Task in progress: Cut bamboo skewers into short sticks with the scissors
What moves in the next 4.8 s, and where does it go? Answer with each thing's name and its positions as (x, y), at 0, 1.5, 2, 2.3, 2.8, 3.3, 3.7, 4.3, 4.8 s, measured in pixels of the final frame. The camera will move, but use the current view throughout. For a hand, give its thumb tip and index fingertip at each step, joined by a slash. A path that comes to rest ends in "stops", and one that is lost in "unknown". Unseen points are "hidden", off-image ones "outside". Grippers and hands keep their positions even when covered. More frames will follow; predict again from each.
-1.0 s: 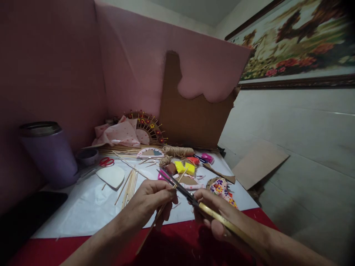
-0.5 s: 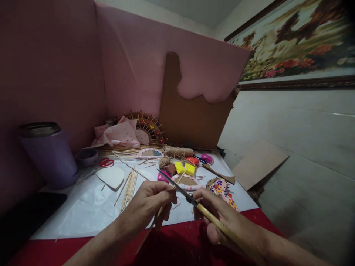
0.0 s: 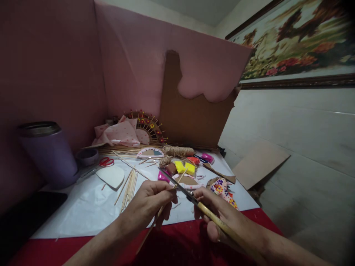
gold-handled scissors: (202, 207) (202, 209) (195, 206) (198, 211) (198, 212) (200, 208) (200, 212) (197, 214) (195, 211)
partly cut bamboo skewer: (163, 208) (167, 189) (165, 184) (167, 187) (168, 187) (170, 184) (167, 187) (165, 186) (164, 183)
left hand: (175, 193)/(176, 206) (176, 187)/(176, 195) (171, 183)/(165, 196) (174, 187)/(163, 195) (174, 186)/(166, 199) (173, 186)/(170, 194) (173, 189)/(162, 197) (170, 184)/(162, 196) (168, 183)/(164, 194)
right hand: (212, 232)/(195, 206) (192, 226)/(200, 210) (186, 223)/(193, 207) (187, 234)/(197, 210) (186, 236)/(199, 213) (189, 229)/(200, 210) (190, 242)/(201, 216) (185, 239)/(200, 216) (182, 227)/(196, 212)

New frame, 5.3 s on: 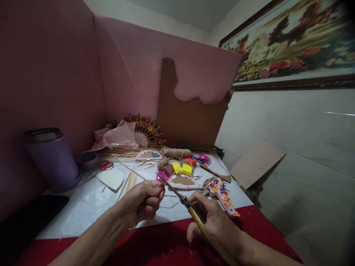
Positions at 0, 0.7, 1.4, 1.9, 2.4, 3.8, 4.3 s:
gold-handled scissors: (192, 212) (176, 217) (178, 213) stops
partly cut bamboo skewer: (157, 193) (155, 188) (169, 190) (170, 190) (165, 194) (129, 185) hidden
short bamboo stick: hidden hidden hidden hidden (179, 189) (205, 168) (206, 168)
long bamboo skewer: (132, 170) (132, 170) (132, 170) (132, 170) (132, 170) (132, 170) (146, 177)
left hand: (165, 191)/(158, 194) (166, 176)/(162, 188) (172, 192)/(168, 203) (171, 192)/(165, 203) (173, 193)/(165, 205) (140, 168)/(137, 175) (145, 165)/(142, 166)
right hand: (184, 235)/(193, 213) (184, 223)/(177, 210) (180, 186)/(176, 185) (180, 189)/(178, 190) (180, 190)/(179, 196) (205, 167)/(204, 170) (208, 167)/(206, 170)

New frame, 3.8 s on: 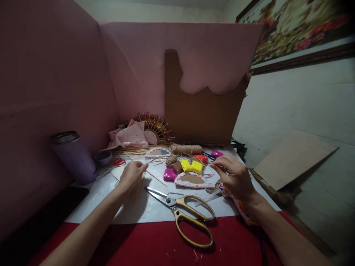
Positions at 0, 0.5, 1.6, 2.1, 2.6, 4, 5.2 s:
short bamboo stick: (214, 166) (214, 165) (209, 168) (210, 169) (209, 169) (184, 178) (178, 199)
long bamboo skewer: (150, 173) (151, 173) (153, 141) (154, 141) (147, 145) (152, 155) (181, 171)
left hand: (147, 165)/(145, 171) (153, 162)/(151, 163) (162, 172)/(160, 175) (161, 174)/(159, 176) (159, 174)/(158, 175) (172, 181)/(168, 183) (183, 210)/(179, 224)
right hand: (213, 165)/(212, 168) (216, 165)/(214, 168) (211, 168)/(210, 170) (211, 169)/(210, 170) (211, 170)/(209, 170) (189, 181)/(183, 182) (175, 168)/(184, 175)

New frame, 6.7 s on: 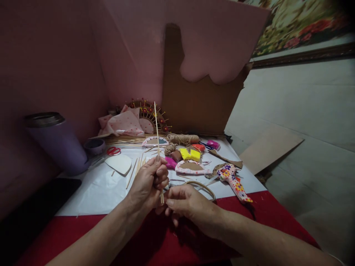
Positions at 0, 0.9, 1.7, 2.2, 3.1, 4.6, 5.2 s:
gold-handled scissors: (191, 191) (191, 191) (191, 191) (189, 193) (228, 190) (204, 184) (204, 184)
short bamboo stick: (161, 183) (164, 178) (169, 171) (163, 169) (168, 171) (168, 175) (167, 173)
long bamboo skewer: (159, 151) (163, 145) (176, 135) (177, 133) (185, 141) (187, 156) (186, 153)
left hand: (164, 158)/(163, 164) (169, 158)/(170, 166) (173, 159)/(177, 166) (170, 156)/(172, 168) (174, 160)/(178, 174) (177, 167)/(180, 182) (177, 166)/(177, 176)
right hand: (164, 205)/(166, 210) (168, 203)/(164, 212) (162, 204)/(159, 215) (203, 205)/(193, 196) (224, 224)/(222, 197) (199, 205)/(202, 191) (203, 207)/(204, 192)

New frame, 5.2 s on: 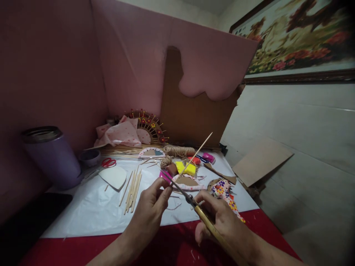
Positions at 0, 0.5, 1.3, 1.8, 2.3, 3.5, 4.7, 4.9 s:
gold-handled scissors: (199, 211) (198, 210) (199, 213) (200, 217) (200, 216) (200, 218) (179, 210) (172, 208)
short bamboo stick: (163, 194) (163, 193) (163, 193) (152, 224) (152, 218) (154, 218) (148, 201) (149, 200)
long bamboo skewer: (183, 172) (184, 172) (184, 173) (182, 175) (184, 174) (183, 172) (162, 163) (167, 168)
left hand: (173, 187)/(172, 196) (171, 189)/(168, 198) (173, 188)/(170, 196) (173, 198)/(162, 207) (172, 195)/(161, 204) (172, 196)/(160, 205) (162, 174)/(159, 180) (165, 177)/(162, 185)
right hand: (197, 231)/(199, 214) (194, 231)/(199, 214) (193, 239)/(204, 218) (192, 248)/(203, 219) (189, 253)/(200, 218) (189, 253)/(198, 216) (187, 213)/(183, 208) (176, 209)/(176, 205)

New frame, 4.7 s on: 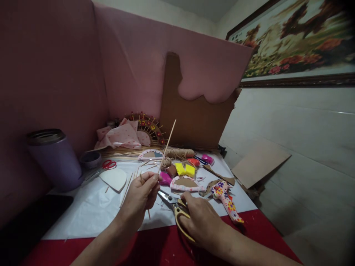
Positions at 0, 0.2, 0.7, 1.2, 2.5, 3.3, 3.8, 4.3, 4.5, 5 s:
gold-handled scissors: (179, 211) (172, 209) (177, 209) stops
short bamboo stick: (149, 201) (150, 200) (164, 205) (167, 212) (163, 202) (161, 212) (161, 211) (160, 196) (163, 199) (169, 183)
long bamboo skewer: (162, 164) (167, 169) (189, 180) (194, 187) (190, 197) (186, 227) (166, 222) (165, 220) (168, 219) (174, 194)
short cut bamboo stick: hidden hidden hidden hidden (168, 199) (157, 207) (156, 208) (152, 186) (151, 190) (137, 182)
left hand: (162, 175)/(159, 181) (165, 178)/(163, 186) (173, 194)/(172, 202) (171, 196)/(169, 204) (176, 197)/(170, 211) (172, 186)/(170, 195) (170, 184)/(169, 191) (162, 177)/(161, 183) (163, 177)/(166, 179) (141, 173)/(139, 168)
right hand: (187, 214)/(183, 209) (176, 210)/(176, 206) (184, 188)/(177, 180) (184, 193)/(180, 188) (183, 196)/(186, 200) (171, 188)/(176, 197) (167, 188)/(170, 192) (158, 205)/(157, 209) (161, 199)/(160, 209) (172, 193)/(171, 204)

